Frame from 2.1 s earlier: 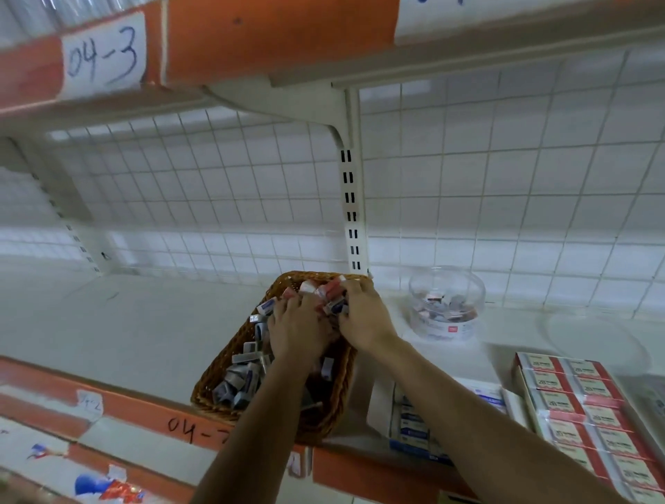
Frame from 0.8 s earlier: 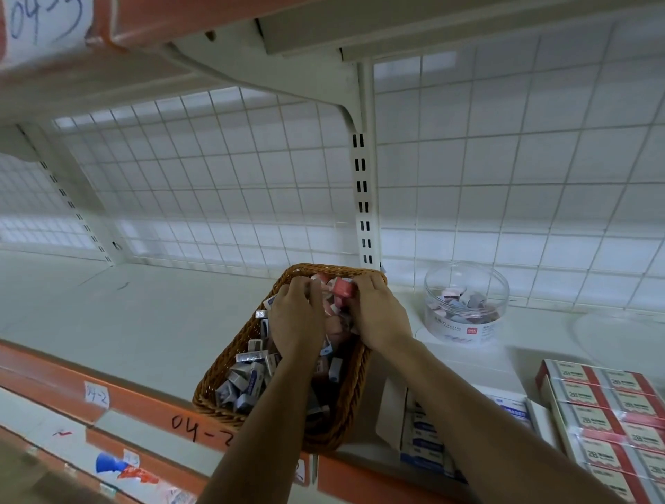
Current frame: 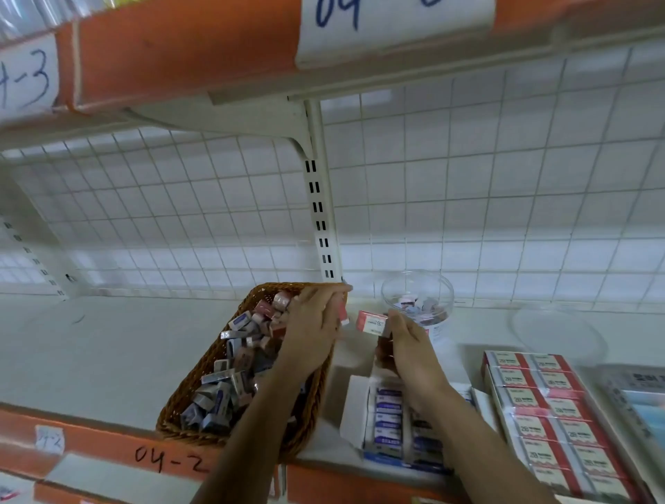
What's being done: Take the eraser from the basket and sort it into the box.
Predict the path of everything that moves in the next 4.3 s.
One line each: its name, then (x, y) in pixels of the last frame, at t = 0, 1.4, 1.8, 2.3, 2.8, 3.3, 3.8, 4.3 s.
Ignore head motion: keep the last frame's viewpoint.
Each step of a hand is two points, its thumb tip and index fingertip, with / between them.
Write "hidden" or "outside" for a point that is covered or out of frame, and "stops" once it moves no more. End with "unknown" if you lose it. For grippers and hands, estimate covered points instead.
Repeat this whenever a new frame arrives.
red and white eraser: (342, 313) (527, 410) (528, 417) (529, 418) (537, 420) stops
red and white eraser: (372, 323) (567, 404) (564, 401) (563, 401) (572, 400) stops
red and white eraser: hidden (307, 315) (307, 315) (307, 315) (307, 315) (307, 315) (308, 320) (321, 315)
left hand: (337, 295)/(346, 288) (551, 420)/(547, 384) (548, 429)/(548, 399) (551, 429)/(539, 386) (414, 345)/(418, 329) (293, 332)/(286, 312) (278, 314)/(284, 310) (305, 312)/(298, 305)
right hand: (390, 310)/(376, 333) (584, 417)/(560, 377) (581, 416)/(558, 390) (593, 417)/(559, 385) (432, 370)/(416, 343) (312, 339)/(305, 306) (314, 319)/(304, 298) (327, 319)/(313, 304)

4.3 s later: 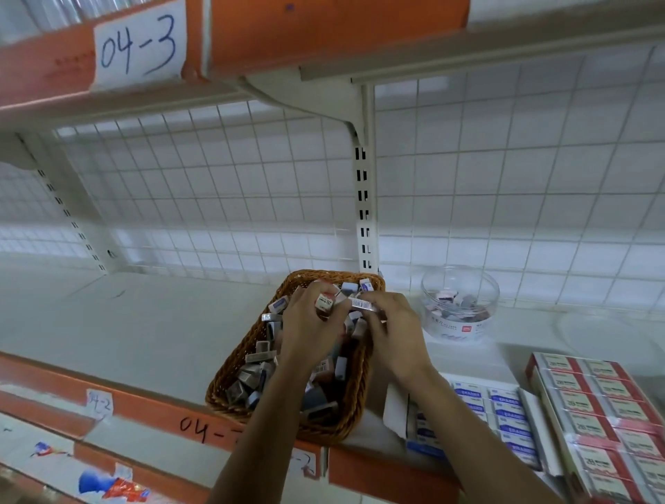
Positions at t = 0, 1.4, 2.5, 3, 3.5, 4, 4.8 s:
red and white eraser: (326, 301) (601, 435) (608, 454) (614, 452) stops
red and white eraser: (363, 304) (647, 425) (626, 432) (642, 434) stops
left hand: (348, 300)/(340, 293) (600, 442)/(627, 409) (604, 436)/(603, 430) (454, 363)/(455, 359) (329, 342)/(335, 327) (328, 363)/(326, 348) (358, 309)/(362, 284)
right hand: (369, 309)/(356, 293) (651, 445)/(642, 404) (627, 452)/(609, 438) (482, 407)/(466, 393) (338, 352)/(327, 330) (332, 355)/(339, 348) (426, 286)/(427, 277)

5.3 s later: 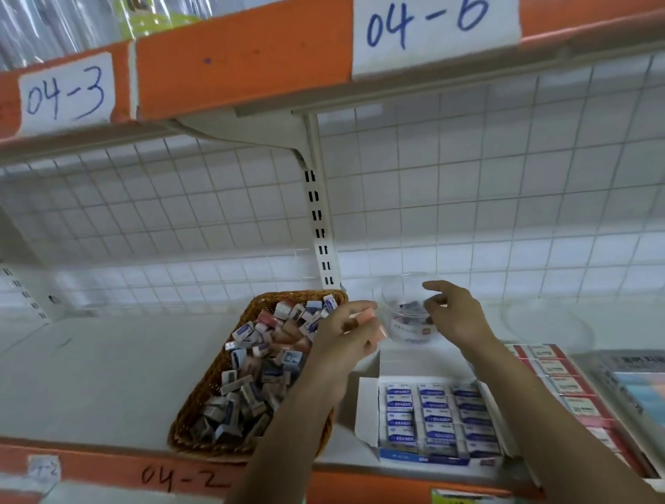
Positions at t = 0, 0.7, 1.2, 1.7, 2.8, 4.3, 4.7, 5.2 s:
salmon pink eraser: (369, 321) (533, 347) outside outside hidden hidden hidden hidden
blue and white eraser: hidden hidden hidden hidden hidden hidden (342, 334) (401, 350)
small blue-grey wrapped eraser: hidden hidden hidden hidden hidden (291, 346) (378, 311) (436, 307)
left hand: (377, 319)/(377, 303) (512, 333)/(527, 335) outside (657, 407)/outside (447, 354)/(449, 343) (282, 354)/(278, 334) (351, 328)/(342, 318) (391, 333)/(393, 332)
right hand: (430, 299)/(422, 282) (538, 360)/(519, 332) outside outside (458, 368)/(439, 345) (283, 353)/(278, 330) (375, 318)/(370, 294) (433, 307)/(421, 288)

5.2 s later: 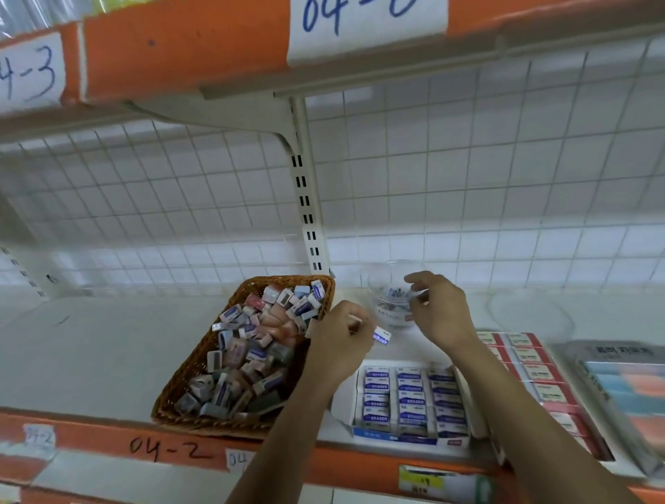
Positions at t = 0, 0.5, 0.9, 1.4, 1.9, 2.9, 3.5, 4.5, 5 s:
blue and white eraser: (379, 335) (378, 349) (379, 382) hidden hidden hidden hidden hidden hidden
blue and white eraser: hidden hidden hidden hidden hidden hidden (276, 334) (374, 407) (380, 406)
light blue block eraser: hidden hidden hidden hidden hidden hidden (303, 319) (413, 344) (427, 354)
left hand: (371, 318)/(372, 317) (376, 350)/(379, 336) (377, 392)/(380, 378) (372, 387)/(374, 392) (303, 342)/(304, 325) (256, 349)/(252, 343) (269, 332)/(274, 323) (377, 401)/(379, 383) (393, 385)/(386, 395)
right hand: (415, 295)/(404, 276) (396, 353)/(376, 336) (401, 358)/(385, 340) (396, 359)/(381, 343) (319, 347)/(298, 336) (280, 344)/(274, 318) (295, 332)/(293, 295) (411, 355)/(403, 319) (427, 366)/(418, 334)

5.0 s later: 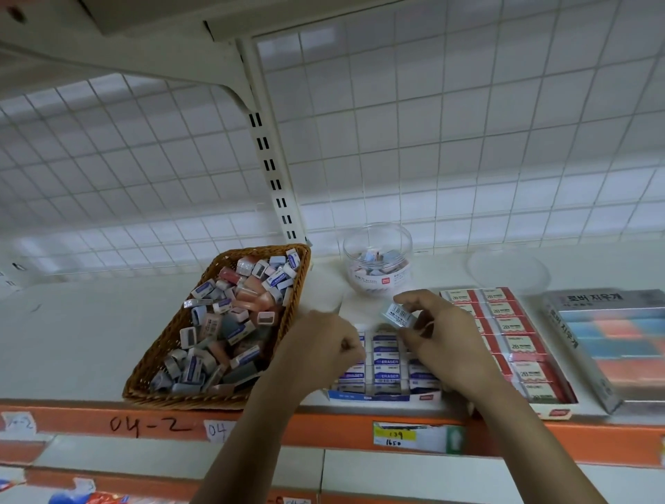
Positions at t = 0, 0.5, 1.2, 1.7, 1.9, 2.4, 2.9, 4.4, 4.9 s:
light blue block eraser: (399, 315) (495, 311) (664, 333) outside outside outside hidden hidden hidden
left hand: (366, 347)/(361, 357) (486, 314)/(504, 296) (629, 342)/(627, 306) (634, 367)/(627, 349) (650, 382)/(628, 356) (647, 379)/(625, 352) (589, 316)/(594, 320) (248, 328)/(252, 311) (273, 291)/(273, 279)
right hand: (399, 327)/(390, 296) (515, 314)/(488, 311) outside/(652, 318) outside outside outside (621, 348)/(605, 320) (255, 316)/(250, 297) (289, 281)/(283, 263)

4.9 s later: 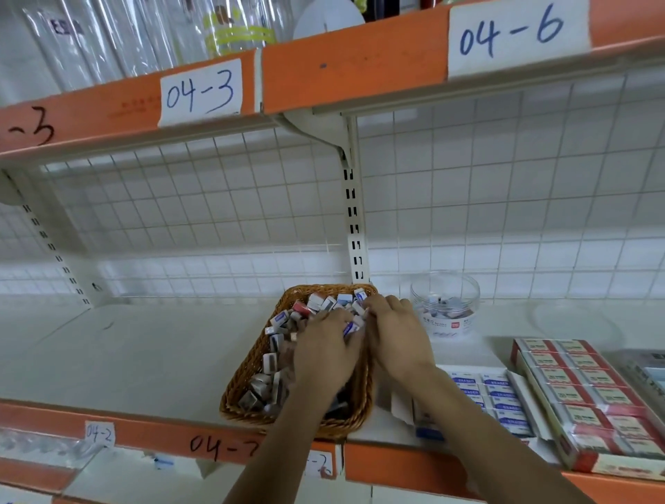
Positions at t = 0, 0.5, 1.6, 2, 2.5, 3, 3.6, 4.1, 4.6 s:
blue and white eraser: (352, 327) (411, 323) (447, 384) (447, 405) hidden hidden hidden hidden hidden
left hand: (358, 323)/(356, 313) (410, 323)/(415, 312) (463, 396)/(466, 376) (464, 420)/(470, 413) (474, 423)/(464, 406) (466, 415)/(462, 409) (370, 337)/(369, 342) (326, 372)/(321, 360) (321, 369)/(319, 356)
right hand: (372, 316)/(365, 298) (464, 299)/(456, 268) (485, 352)/(471, 357) (473, 380)/(459, 365) (478, 383)/(462, 369) (497, 379)/(465, 374) (384, 363)/(368, 342) (336, 383)/(340, 379) (327, 358)/(326, 355)

